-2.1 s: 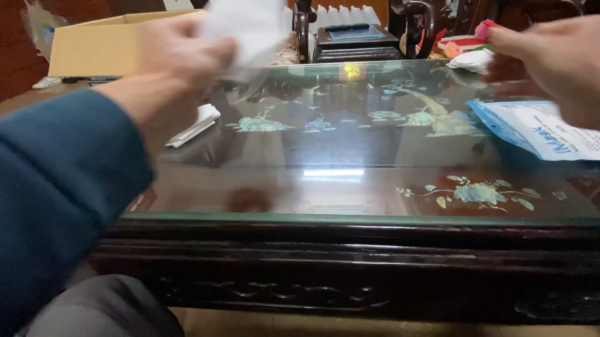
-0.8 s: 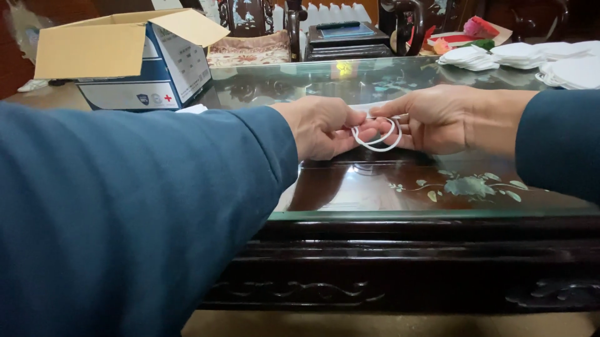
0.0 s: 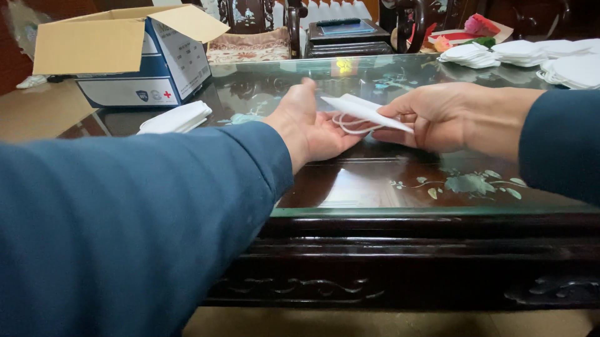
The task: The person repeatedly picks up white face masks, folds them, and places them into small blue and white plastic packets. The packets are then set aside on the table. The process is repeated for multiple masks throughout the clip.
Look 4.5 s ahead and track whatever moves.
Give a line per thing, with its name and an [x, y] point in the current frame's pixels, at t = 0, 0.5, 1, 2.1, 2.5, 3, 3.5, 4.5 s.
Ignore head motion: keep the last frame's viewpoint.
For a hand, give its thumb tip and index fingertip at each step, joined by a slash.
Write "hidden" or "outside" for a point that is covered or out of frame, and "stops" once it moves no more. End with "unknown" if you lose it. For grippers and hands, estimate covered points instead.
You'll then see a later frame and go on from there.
blue and white plastic packet: [553, 89] [516, 119] [453, 112] [406, 134] [405, 137] [402, 141] [388, 131] [530, 122]
white face mask: [367, 111] [361, 120] [386, 111] hidden hidden hidden hidden hidden
left hand: [328, 84]/[359, 105] [343, 117]/[341, 110] [366, 106]/[367, 99] [369, 142]/[373, 135] [349, 152]/[363, 154] [333, 149]/[352, 156] [307, 107]/[310, 121] [173, 130]/[135, 124]
right hand: [378, 120]/[372, 119] [475, 106]/[516, 96] [466, 101]/[475, 122] [404, 102]/[390, 125] [406, 109]/[403, 99] [403, 114]/[397, 116] [398, 123]/[397, 126] [547, 115]/[552, 127]

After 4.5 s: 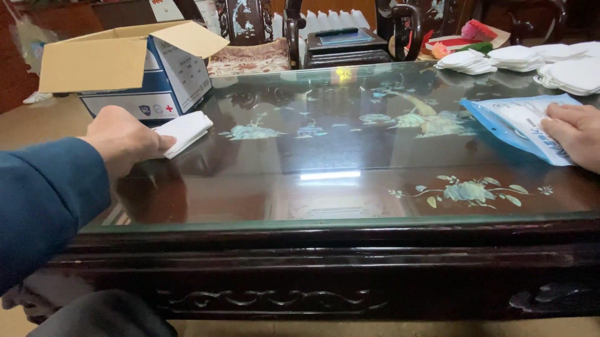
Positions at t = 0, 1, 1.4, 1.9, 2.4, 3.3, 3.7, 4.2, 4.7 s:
blue and white plastic packet: [527, 126] [529, 131] [530, 135] [530, 135] [530, 135] [530, 135] [499, 121] [396, 113] [390, 137]
white face mask: [184, 129] [184, 80] [376, 70] [375, 106] [371, 107] [368, 132] [371, 134] [389, 129] hidden
left hand: [176, 143]/[139, 138] [168, 79]/[165, 76] [346, 37]/[349, 46] [357, 93]/[379, 111] [359, 130]/[367, 130] [355, 131]/[357, 122] [353, 131]/[356, 124] [377, 123]/[381, 113] [367, 84]/[389, 104]

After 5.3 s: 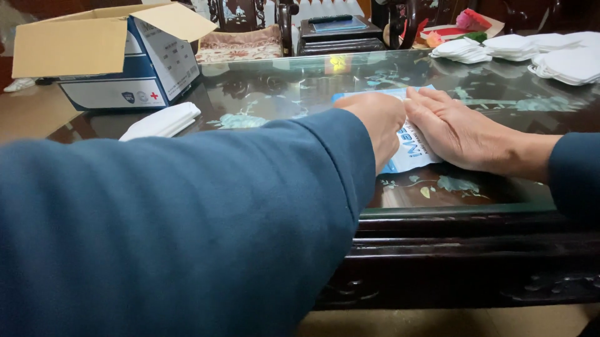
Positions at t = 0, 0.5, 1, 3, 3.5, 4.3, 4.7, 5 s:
blue and white plastic packet: [405, 137] [400, 140] [385, 129] hidden hidden [562, 87] [562, 87] [508, 111]
white face mask: [161, 122] [161, 122] [161, 122] [372, 94] [367, 91] [363, 119] [364, 122] [365, 123]
left hand: [329, 142]/[359, 154] [329, 141]/[348, 152] [309, 112]/[314, 115] [351, 85]/[344, 95] [355, 116]/[360, 121] [311, 86]/[343, 100] [348, 116]/[345, 109] [344, 119]/[347, 113]
right hand: [408, 103]/[392, 95] [406, 115]/[396, 97] [388, 122]/[388, 118] [374, 80]/[383, 74] [376, 114]/[372, 120] [381, 115]/[373, 124] [454, 69]/[469, 64] [489, 121]/[519, 108]

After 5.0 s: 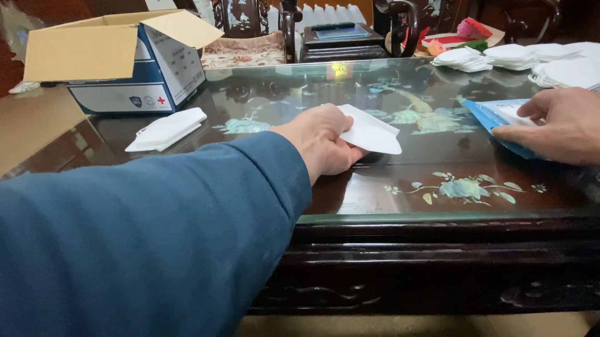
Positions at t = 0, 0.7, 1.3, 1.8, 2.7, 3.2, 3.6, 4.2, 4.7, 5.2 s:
blue and white plastic packet: [511, 120] [398, 117] [395, 131] [400, 143] [391, 140] [434, 130] [518, 125] [518, 127] [525, 130] hidden
white face mask: [167, 128] [167, 128] [167, 128] [167, 128] [167, 128] [167, 128] [167, 128] [176, 125] [274, 29] [374, 111]
left hand: [349, 125]/[352, 120] [346, 134]/[348, 124] [370, 60]/[396, 97] [329, 146]/[353, 155] [335, 109]/[344, 117] [303, 131]/[317, 143] [270, 119]/[266, 108] [175, 139]/[129, 140] [246, 40]/[241, 36] [363, 109]/[367, 116]
right hand: [491, 130]/[522, 118] [409, 105]/[411, 120] [401, 102]/[408, 92] [404, 109]/[401, 95] [390, 123]/[401, 146] [441, 123]/[439, 115] [531, 119]/[532, 104] [527, 118]/[531, 104] [497, 49]/[497, 51] [377, 114]/[376, 122]

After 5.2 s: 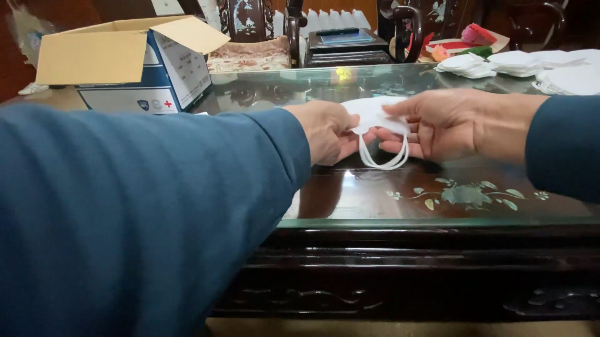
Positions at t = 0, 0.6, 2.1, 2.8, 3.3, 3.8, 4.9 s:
blue and white plastic packet: hidden hidden [503, 124] [398, 111] [398, 134] [410, 148] [389, 138]
white face mask: [377, 113] [375, 105] [369, 133] [383, 128] hidden hidden hidden
left hand: [367, 112]/[370, 118] [367, 121]/[367, 126] [351, 127]/[349, 120] [366, 122]/[361, 117] [379, 70]/[407, 95] [382, 150]/[375, 150] [295, 128]/[302, 127]
right hand: [380, 117]/[379, 124] [378, 124]/[375, 130] [485, 133]/[519, 118] [413, 108]/[411, 133] [400, 105]/[392, 116] [407, 111]/[401, 97] [394, 135]/[394, 115]

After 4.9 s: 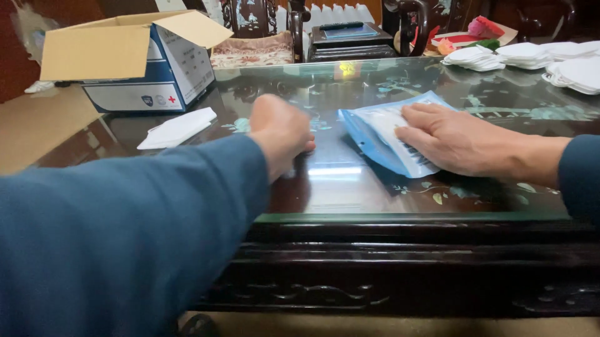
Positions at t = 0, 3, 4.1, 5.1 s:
blue and white plastic packet: [394, 134] hidden [520, 132] [399, 103]
white face mask: [178, 128] [373, 102] [374, 122] [385, 123]
left hand: [298, 124]/[305, 122] [364, 121]/[368, 125] [355, 118]/[353, 112] [368, 116]/[368, 110]
right hand: [400, 130]/[399, 110] [383, 118]/[377, 126] [450, 79]/[470, 73] [415, 99]/[418, 118]

